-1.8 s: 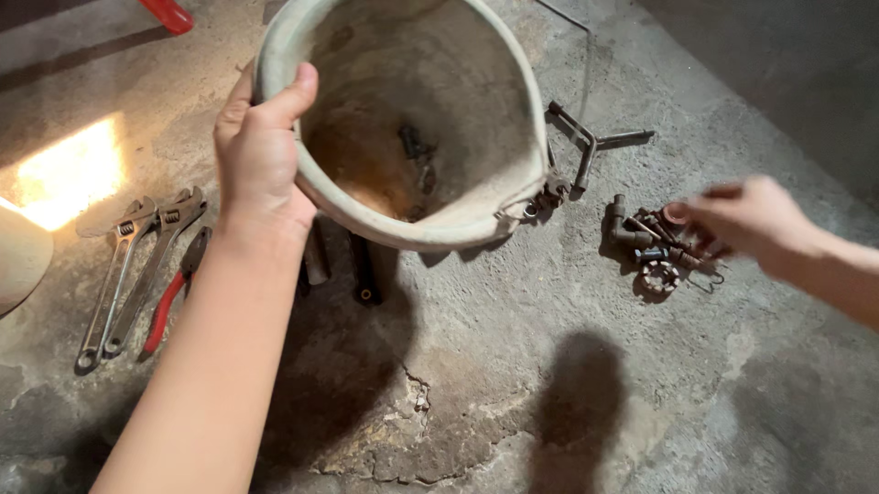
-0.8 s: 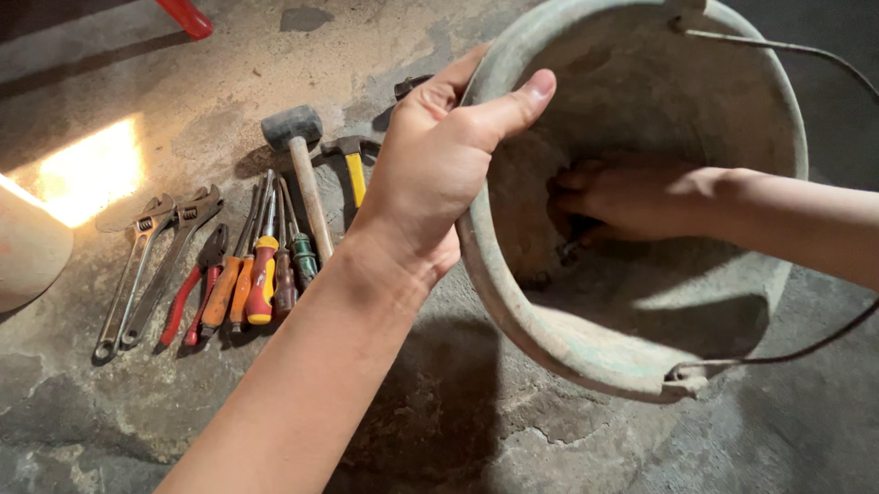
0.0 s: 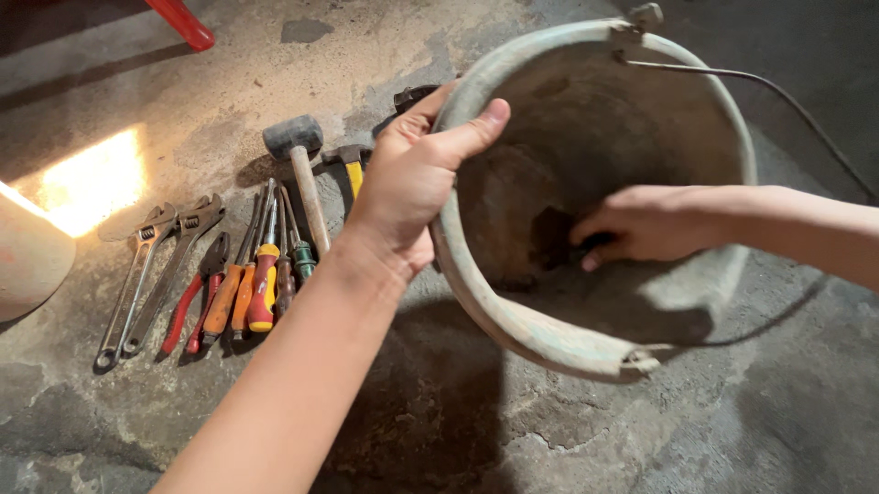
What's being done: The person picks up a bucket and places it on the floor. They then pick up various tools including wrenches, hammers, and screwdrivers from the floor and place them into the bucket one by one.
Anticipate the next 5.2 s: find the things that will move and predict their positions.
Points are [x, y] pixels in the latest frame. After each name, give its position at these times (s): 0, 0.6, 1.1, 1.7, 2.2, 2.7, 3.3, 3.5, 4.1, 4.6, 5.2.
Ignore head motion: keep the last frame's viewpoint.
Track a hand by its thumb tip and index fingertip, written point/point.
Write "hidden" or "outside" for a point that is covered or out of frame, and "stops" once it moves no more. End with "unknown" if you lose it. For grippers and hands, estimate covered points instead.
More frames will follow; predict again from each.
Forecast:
grey plastic bucket with wire handle: [593, 199] [493, 156] [430, 120] [398, 123] [410, 136] [411, 135] [409, 139] [408, 143] [409, 150] [420, 155] [501, 185]
handful of dark metal bolts: [588, 247] [624, 154] [704, 204] [734, 244] [708, 227] [717, 220] [664, 236] [639, 250] [627, 255] [625, 262] hidden
left hand: [501, 107]/[510, 82] [406, 87]/[403, 71] [346, 56]/[337, 27] [307, 65]/[303, 32] [327, 81]/[325, 47] [327, 76]/[329, 45] [324, 81]/[325, 44] [324, 85]/[325, 51] [328, 89]/[326, 55] [340, 92]/[340, 63] [469, 98]/[470, 63]
right hand: [579, 269]/[569, 247] [645, 142]/[618, 167] [705, 192]/[688, 209] [729, 236]/[726, 242] [701, 226]/[710, 226] [717, 230]/[724, 224] [671, 249]/[671, 233] [637, 258]/[636, 237] [625, 269]/[646, 262] [631, 254]/[649, 253] [535, 250]/[529, 213]

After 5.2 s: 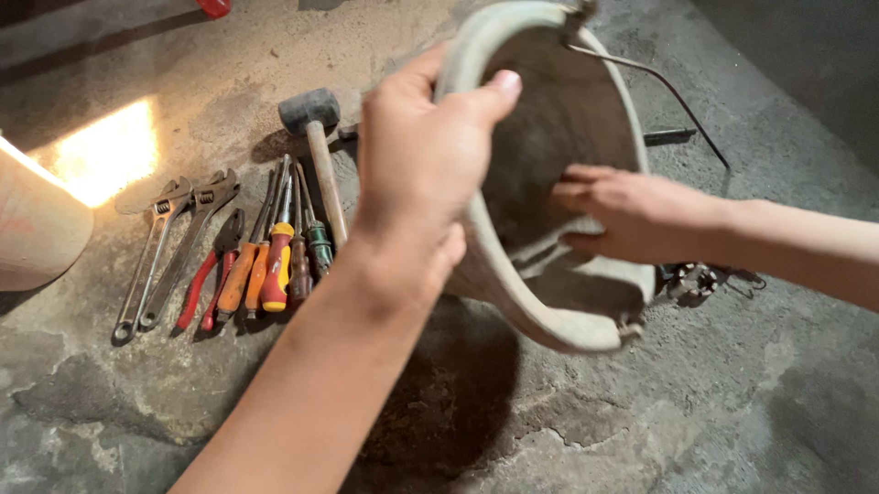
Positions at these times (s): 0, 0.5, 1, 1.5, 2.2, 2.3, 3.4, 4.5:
grey plastic bucket with wire handle: [536, 178] [591, 212] [501, 152] [457, 147] [478, 159] [478, 158] [590, 201] [650, 202]
small rusty screws: hidden hidden [608, 169] [746, 230] [752, 245] [755, 253] hidden hidden
left hand: [504, 80]/[507, 39] [553, 83]/[566, 47] [459, 58]/[461, 23] [389, 60]/[387, 25] [412, 71]/[417, 37] [412, 70]/[418, 38] [549, 78]/[563, 45] [615, 48]/[626, 34]
right hand: [563, 245]/[557, 205] [563, 278]/[541, 254] [631, 176]/[611, 172] [758, 226]/[755, 228] [757, 246]/[762, 248] [758, 249]/[764, 252] [553, 290]/[527, 247] [567, 285]/[549, 261]

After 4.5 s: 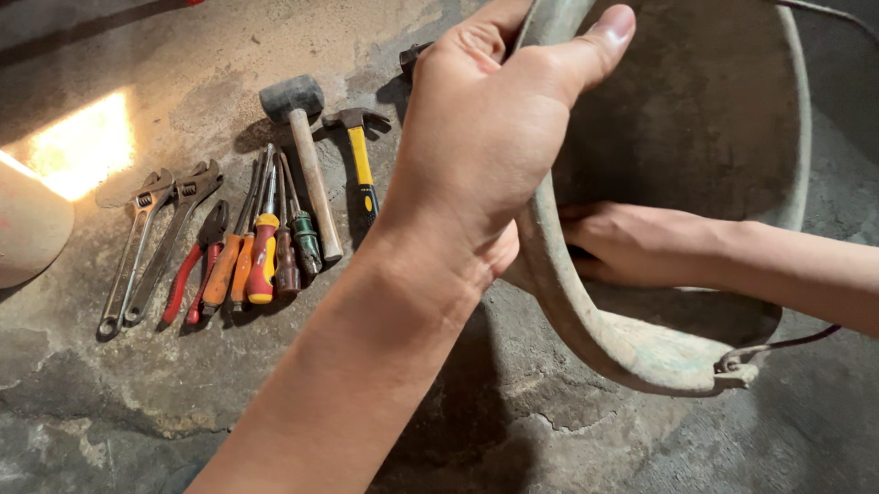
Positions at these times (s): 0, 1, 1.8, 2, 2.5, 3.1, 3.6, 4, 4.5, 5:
grey plastic bucket with wire handle: [652, 185] [509, 168] [491, 164] [492, 167] [500, 172] [497, 171] stops
handful of small nuts and bolts: hidden [637, 189] [754, 225] [736, 223] [730, 224] [742, 212] [733, 207] [740, 209] [734, 205] [715, 218]
left hand: [617, 18]/[629, 3] [471, 67]/[478, 40] [433, 70]/[438, 48] [441, 71]/[444, 47] [456, 81]/[463, 55] [457, 81]/[464, 56] [456, 81]/[462, 53] [456, 84]/[463, 59] [452, 85]/[457, 59] [447, 83]/[455, 55]
right hand: [562, 271]/[544, 247] [654, 169]/[638, 190] [765, 219]/[762, 230] [740, 221]/[745, 227] [729, 225]/[738, 223] [750, 198]/[736, 208] [749, 199]/[739, 199] [751, 198]/[740, 201] [741, 202]/[735, 198] [724, 217]/[717, 212]

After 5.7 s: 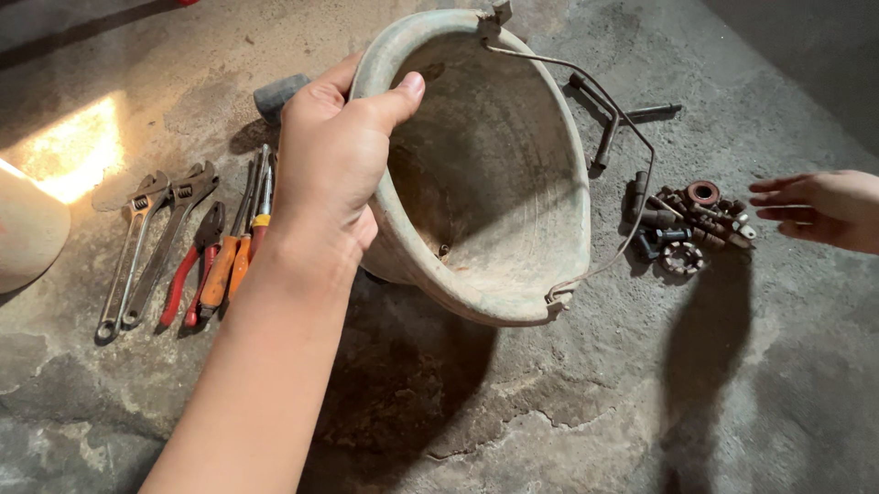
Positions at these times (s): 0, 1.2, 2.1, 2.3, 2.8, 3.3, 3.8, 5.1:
grey plastic bucket with wire handle: [470, 169] [687, 220] [513, 174] [518, 179] [515, 185] [532, 212] stops
small metal nut: [444, 250] hidden [600, 211] [615, 194] [751, 196] [740, 223] [740, 227] [748, 236]
left hand: [417, 81]/[426, 45] [691, 32]/outside [478, 66]/[486, 36] [481, 67]/[493, 35] [468, 87]/[477, 62] [497, 117]/[507, 91] [502, 115]/[512, 90] [494, 119]/[505, 96]
right hand: [783, 194]/[757, 191] [620, 236]/[603, 211] [612, 204]/[598, 223] [641, 194]/[620, 202] [757, 196]/[754, 206] [744, 226]/[746, 230] [749, 222]/[745, 230] [793, 237]/[775, 209]

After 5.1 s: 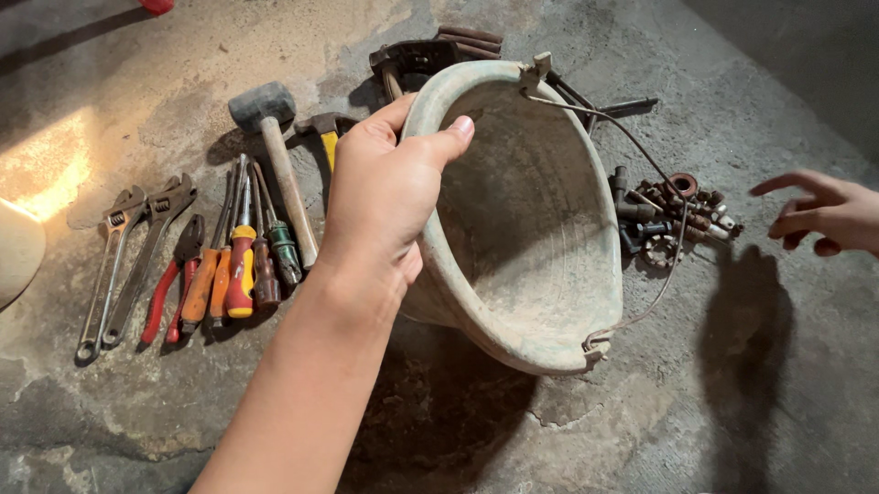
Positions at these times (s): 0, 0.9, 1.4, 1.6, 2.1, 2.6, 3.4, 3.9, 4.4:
grey plastic bucket with wire handle: [511, 217] [509, 220] [512, 225] [507, 228] [513, 203] [577, 127] outside [853, 57] [853, 57]
small metal nut: [735, 229] [732, 226] [729, 210] [722, 212] hidden hidden hidden hidden hidden
left hand: [467, 122]/[478, 98] [467, 126]/[476, 99] [469, 126]/[478, 99] [467, 125]/[474, 96] [463, 94]/[477, 68] [466, 31]/outside [474, 156]/[468, 145] [487, 208]/[478, 185] [405, 177]/[402, 211]
right hand: [778, 229]/[760, 201] [742, 230]/[749, 224] [746, 213]/[752, 206] [764, 210]/[764, 205] [677, 210]/[645, 227] [772, 120]/[749, 124] outside outside [684, 158]/[678, 188]

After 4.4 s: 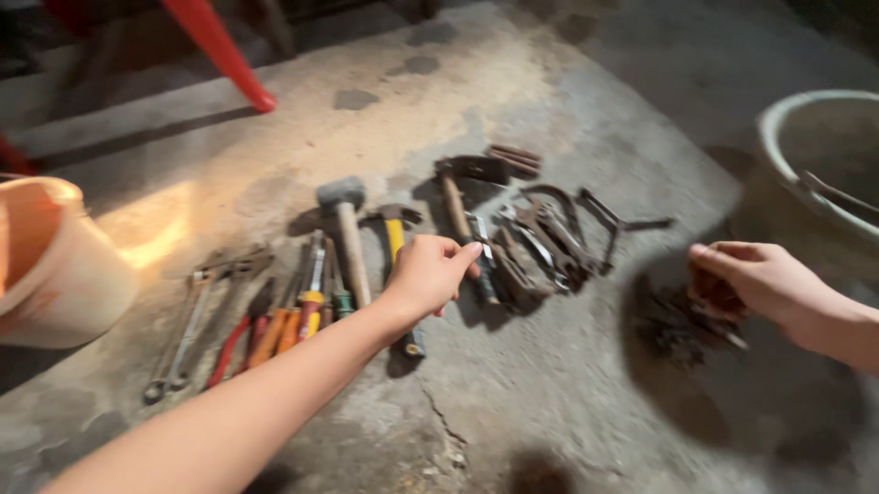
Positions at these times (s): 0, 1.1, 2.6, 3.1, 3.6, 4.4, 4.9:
silver adjustable wrench: [181, 327] [209, 313] [419, 228] [513, 267] [489, 251] [483, 239] [489, 211]
bunch of open-ended spanners: [566, 240] [566, 240] [566, 240] [566, 240] [559, 225] [568, 215] [516, 199]
left hand: [474, 251]/[467, 278] [234, 328]/[210, 327] [451, 227]/[442, 228] [525, 263]/[521, 244] [500, 255]/[498, 238] [490, 241]/[489, 225] [496, 213]/[493, 196]
right hand: [697, 253]/[694, 277] [411, 310]/[422, 312] [450, 274]/[448, 270] [539, 321]/[537, 292] [561, 241]/[572, 234] [555, 212]/[561, 214] [520, 186]/[505, 191]

